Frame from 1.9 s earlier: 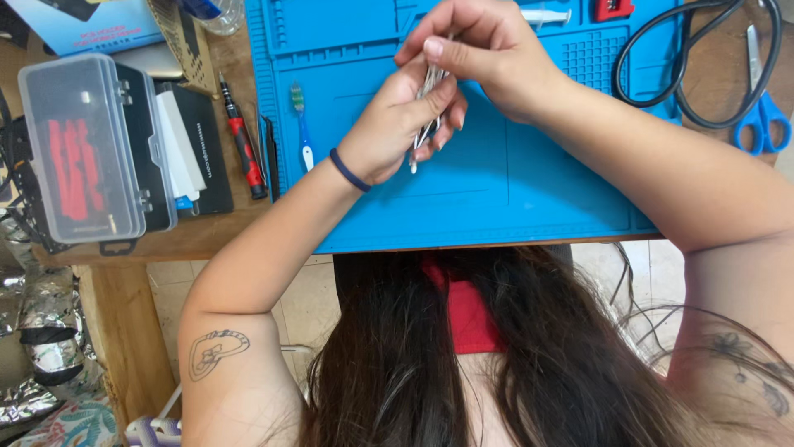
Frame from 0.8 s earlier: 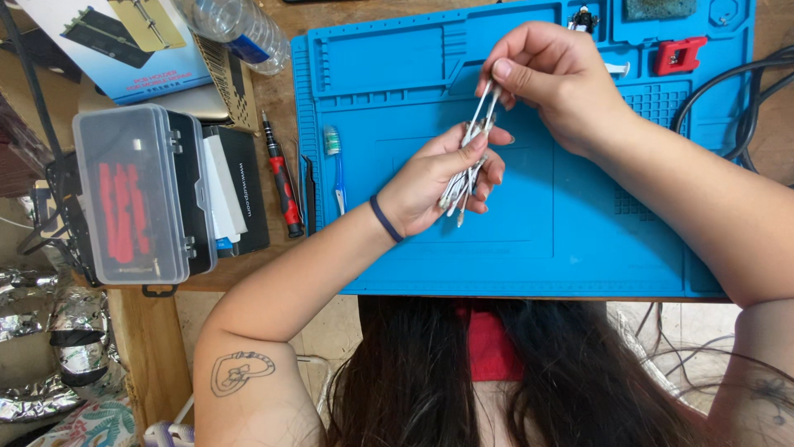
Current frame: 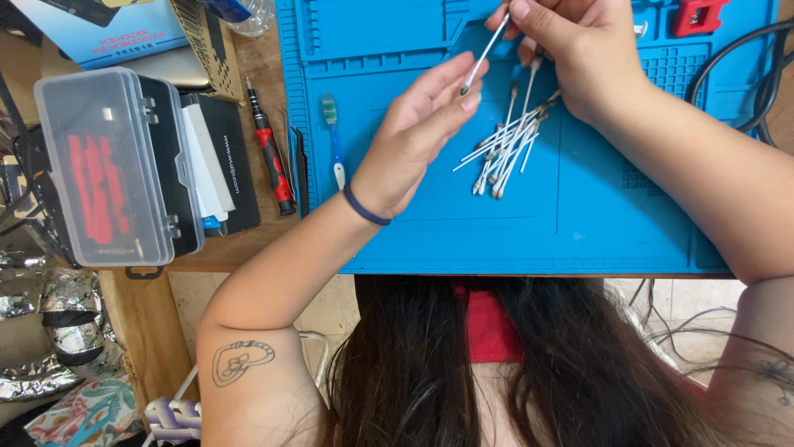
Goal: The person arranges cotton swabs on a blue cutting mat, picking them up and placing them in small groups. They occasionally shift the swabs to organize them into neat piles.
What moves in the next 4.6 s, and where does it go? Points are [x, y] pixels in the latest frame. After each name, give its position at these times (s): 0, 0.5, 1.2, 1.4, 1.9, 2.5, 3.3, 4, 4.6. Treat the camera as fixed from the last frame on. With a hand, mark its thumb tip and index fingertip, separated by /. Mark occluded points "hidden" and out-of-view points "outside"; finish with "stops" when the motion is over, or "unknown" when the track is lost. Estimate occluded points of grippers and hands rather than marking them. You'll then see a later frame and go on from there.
cotton swab: [485, 53] [475, 143] [391, 132] [391, 133] [406, 151] stops
cotton swab: hidden hidden [485, 127] [485, 127] [464, 112] [408, 96] [394, 111] [373, 91] [384, 104]
left hand: [472, 108]/[472, 61] [481, 107]/[455, 88] [375, 93]/[373, 77] [371, 93]/[375, 76] [443, 116]/[426, 69] [393, 49]/[404, 47] [393, 101]/[383, 104] [364, 103]/[360, 100] [386, 95]/[372, 75]
right hand: [522, 10]/[507, 15] [477, 88]/[477, 78] [469, 91]/[458, 79] [473, 92]/[464, 83] [470, 117]/[469, 102] [472, 92]/[470, 78] [474, 92]/[471, 82] [492, 69]/[487, 62] outside

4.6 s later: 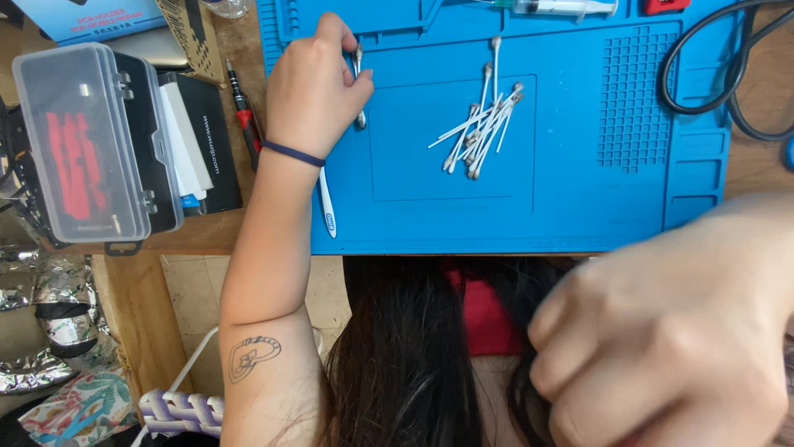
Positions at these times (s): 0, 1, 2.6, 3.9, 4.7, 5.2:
cotton swab: [360, 79] [374, 74] [361, 63] stops
cotton swab: hidden hidden [488, 75] [384, 65] hidden hidden
left hand: [367, 75]/[351, 54] [398, 87]/[374, 29] [457, 107]/[441, 88] [393, 69]/[359, 94] [410, 64]/[385, 77] [444, 94]/[439, 91]
right hand: outside/[678, 415] outside/[717, 396] [525, 41]/[526, 56] [474, 142]/[461, 138] [473, 140]/[483, 128] [477, 83]/[476, 82]

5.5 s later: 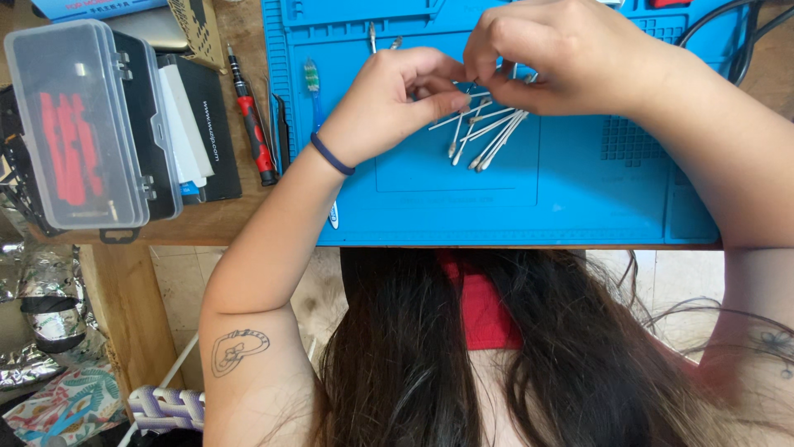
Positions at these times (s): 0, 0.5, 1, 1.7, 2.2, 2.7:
cotton swab: [473, 87] [469, 85] [460, 63] [453, 64] [459, 44] [460, 45]
left hand: [468, 108]/[474, 83] [461, 94]/[465, 66] [449, 74]/[449, 61] [442, 56]/[440, 47] [448, 65]/[444, 52] [450, 63]/[445, 52]
right hand: [481, 79]/[491, 79] [474, 92]/[496, 96] [485, 65]/[477, 68] [485, 126]/[470, 111] [485, 112]/[470, 104] [481, 121]/[470, 117]

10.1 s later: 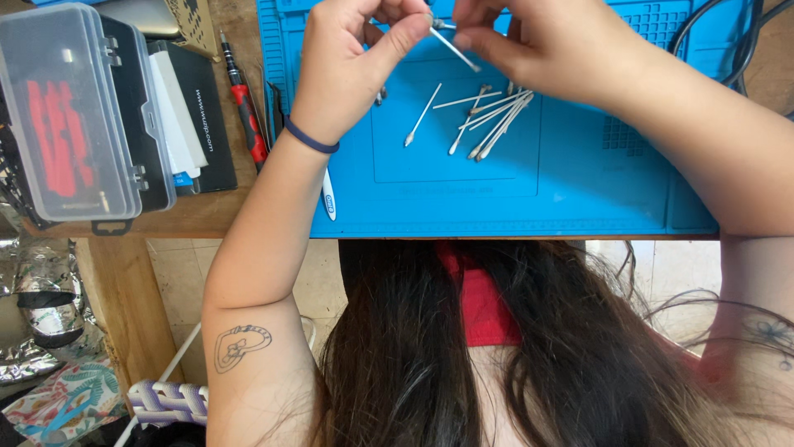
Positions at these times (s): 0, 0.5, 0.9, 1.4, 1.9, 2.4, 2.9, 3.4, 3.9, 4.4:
cotton swab: [454, 48] [357, 75] [368, 82] stops
cotton swab: [447, 25] [458, 29] [457, 50] [451, 52] [383, 12] [374, 14] [376, 12] [376, 12] hidden hidden
cotton swab: hidden hidden hidden hidden hidden [482, 108] [491, 56] [381, 40] [384, 36] hidden
left hand: [423, 26]/[424, 22] [365, 2]/[339, 41] [392, 34]/[354, 52] [447, 59]/[446, 60] [381, 29]/[372, 31] [386, 28]/[360, 29] [458, 67]/[459, 60] [382, 26]/[365, 47] outside/[348, 49] [400, 10]/[375, 51]
right hand: [468, 46]/[467, 28] [487, 53]/[474, 24] [488, 41]/[475, 27] [464, 41]/[473, 38] [490, 95]/[484, 93] [495, 105]/[479, 94] [489, 49]/[473, 37] [539, 55]/[517, 44] [551, 54]/[531, 49] [568, 48]/[556, 45]

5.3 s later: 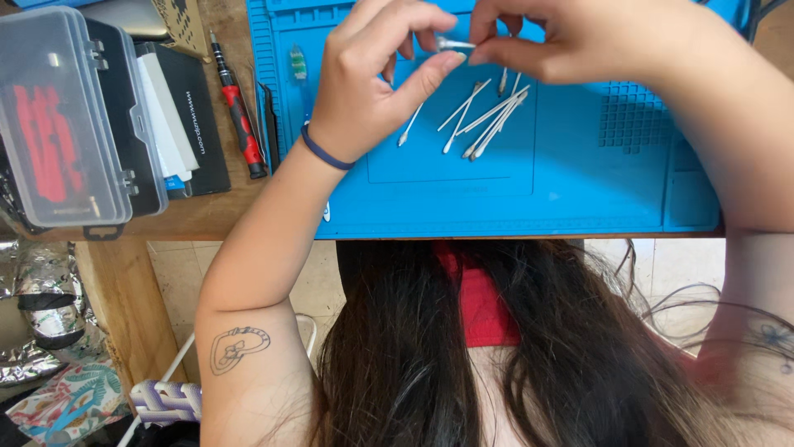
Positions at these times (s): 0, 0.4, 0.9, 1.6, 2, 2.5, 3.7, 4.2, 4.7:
cotton swab: [459, 45] [363, 34] hidden hidden hidden hidden hidden hidden hidden
cotton swab: [504, 78] [505, 58] [481, 74] [365, 31] [358, 42] stops
cotton swab: [411, 124] [411, 124] [411, 124] [411, 124] [429, 103] [435, 121] hidden hidden hidden
cotton swab: [463, 107] [463, 107] [463, 107] [463, 107] [464, 113] [444, 115] hidden hidden hidden
cotton swab: [462, 118] [462, 118] [462, 118] [462, 118] [462, 118] [462, 118] [462, 118] [443, 89] [442, 87]
left hand: [453, 58]/[446, 39] [350, 8]/[354, 13] [436, 60]/[410, 54] [387, 43]/[348, 56] [429, 113]/[408, 112] [454, 98]/[440, 111] [386, 23]/[362, 46] [455, 97]/[433, 109] [450, 80]/[459, 104]
right hand: [478, 71]/[477, 56] [516, 38]/[507, 37] [503, 41]/[495, 44] [492, 87]/[484, 79] [500, 78]/[493, 85] [472, 90]/[474, 88] [497, 72]/[478, 61] [481, 44]/[468, 61] [469, 66]/[465, 57]

